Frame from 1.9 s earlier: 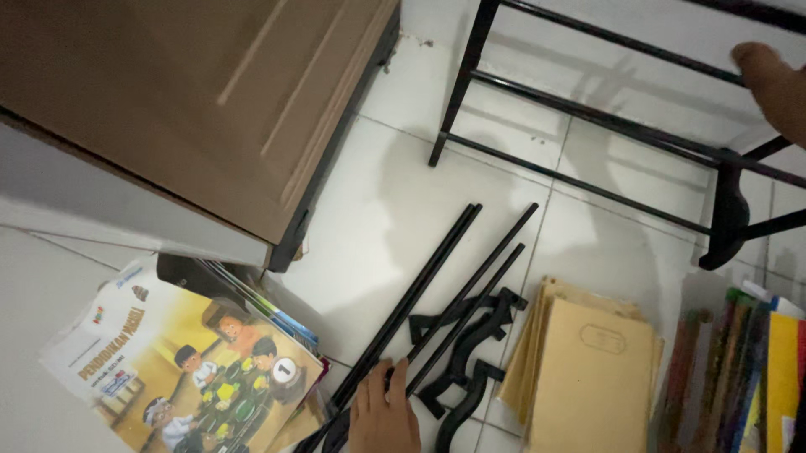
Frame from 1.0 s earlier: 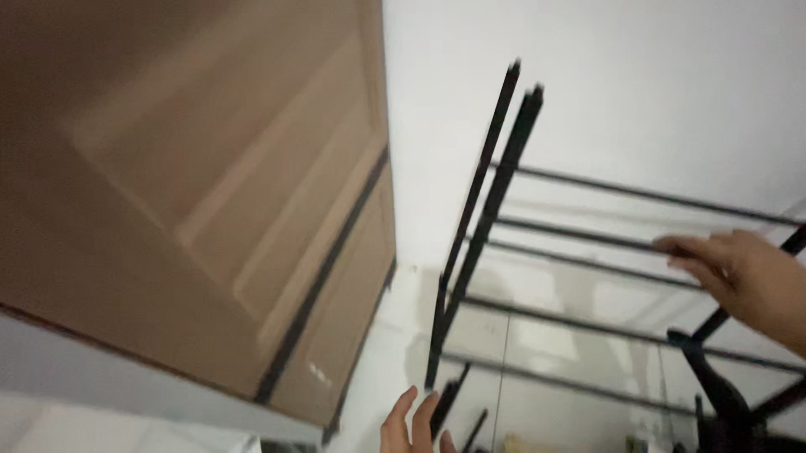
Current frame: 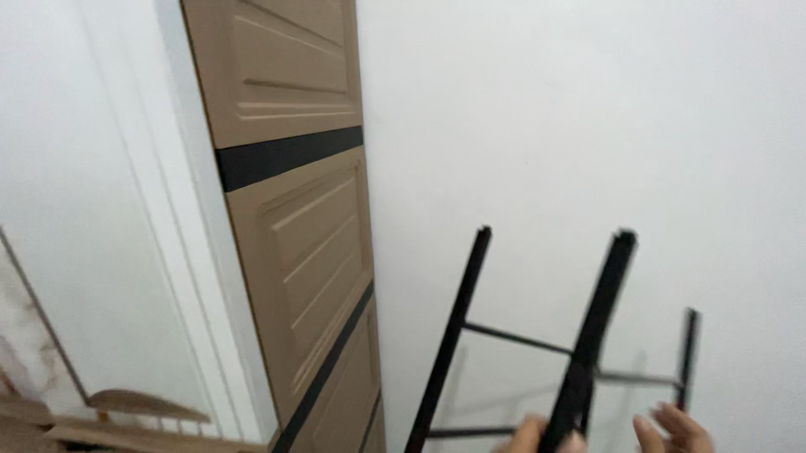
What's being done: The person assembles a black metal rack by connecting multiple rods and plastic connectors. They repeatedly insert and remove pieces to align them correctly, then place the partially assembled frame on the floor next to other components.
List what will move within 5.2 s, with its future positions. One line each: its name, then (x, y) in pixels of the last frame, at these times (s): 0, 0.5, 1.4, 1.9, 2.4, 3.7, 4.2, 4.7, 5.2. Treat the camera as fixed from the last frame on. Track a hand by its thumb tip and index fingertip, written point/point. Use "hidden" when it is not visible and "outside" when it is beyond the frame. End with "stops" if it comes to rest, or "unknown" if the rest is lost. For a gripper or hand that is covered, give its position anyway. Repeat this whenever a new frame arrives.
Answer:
black rack frame: (554, 371) (470, 329) (506, 337) (512, 338) (527, 335) (569, 382) (568, 395) (604, 391) (590, 344)
black crossbar rod: hidden hidden hidden hidden hidden hidden hidden (535, 351) (538, 264)
left hand: (546, 411)/(541, 416) (529, 250)/(537, 267) (439, 336)/(429, 344) (448, 352)/(447, 359) (499, 380)/(492, 377) (551, 369)/(555, 387) (570, 394)/(582, 410) (574, 444)/(587, 441) (540, 363)/(564, 391)
right hand: (644, 403)/(658, 400) (548, 344)/(541, 343) (564, 303)/(547, 304) (557, 304)/(550, 307) (593, 357)/(612, 322) (599, 443)/(578, 388) (611, 370)/(605, 397) (601, 364)/(594, 379) (628, 374)/(602, 386)

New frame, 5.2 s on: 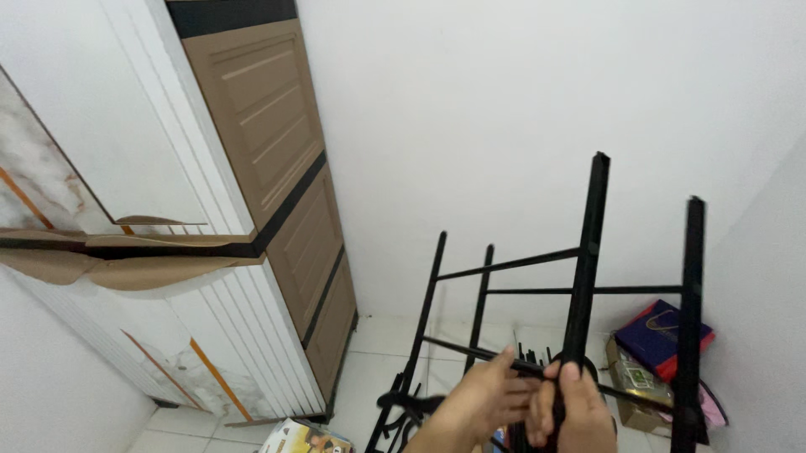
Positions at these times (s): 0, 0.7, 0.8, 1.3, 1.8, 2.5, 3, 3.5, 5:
black rack frame: (548, 340) (566, 337) (565, 339) (563, 338) (552, 338) (553, 341) (513, 345) (505, 366) (521, 358)
black crossbar rod: (510, 264) (524, 269) (522, 271) (505, 280) (499, 299) (488, 295) (458, 298) (444, 321) (398, 314)
left hand: (506, 355)/(525, 384) (498, 358)/(514, 371) (498, 362)/(514, 374) (508, 396)/(511, 398) (515, 424)/(504, 421) (473, 292)/(488, 301) (475, 302)/(480, 300) (456, 315)/(459, 315) (402, 299)/(402, 309)
right hand: (571, 365)/(548, 374) (575, 333)/(558, 334) (589, 323)/(554, 329) (535, 359)/(515, 389) (534, 374)/(516, 405) (534, 385)/(510, 423) (522, 307)/(491, 322) (487, 343)/(478, 375) (593, 353)/(590, 369)

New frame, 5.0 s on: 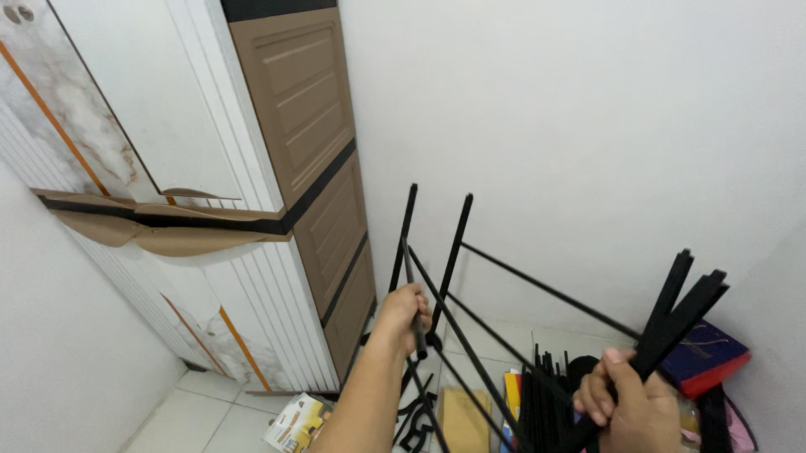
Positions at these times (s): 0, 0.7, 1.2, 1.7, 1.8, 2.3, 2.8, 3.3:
black rack frame: (535, 352) (538, 353) (528, 305) (530, 321) (538, 330) (546, 383) (536, 369) (499, 361)
black crossbar rod: (414, 299) (437, 285) (519, 308) (499, 299) (508, 310) (478, 360) (476, 310) (446, 310)
left hand: (419, 285)/(419, 294) (449, 264)/(446, 279) (558, 328)/(535, 333) (525, 299)/(514, 311) (529, 306)/(520, 317) (489, 358)/(487, 365) (489, 324)/(491, 320) (454, 318)/(458, 319)
right hand: (610, 353)/(606, 368) (701, 311)/(689, 334) (606, 311)/(583, 321) (747, 331)/(614, 313) (704, 322)/(606, 313) (665, 310)/(647, 346) (620, 269)/(589, 272) (523, 350)/(494, 365)

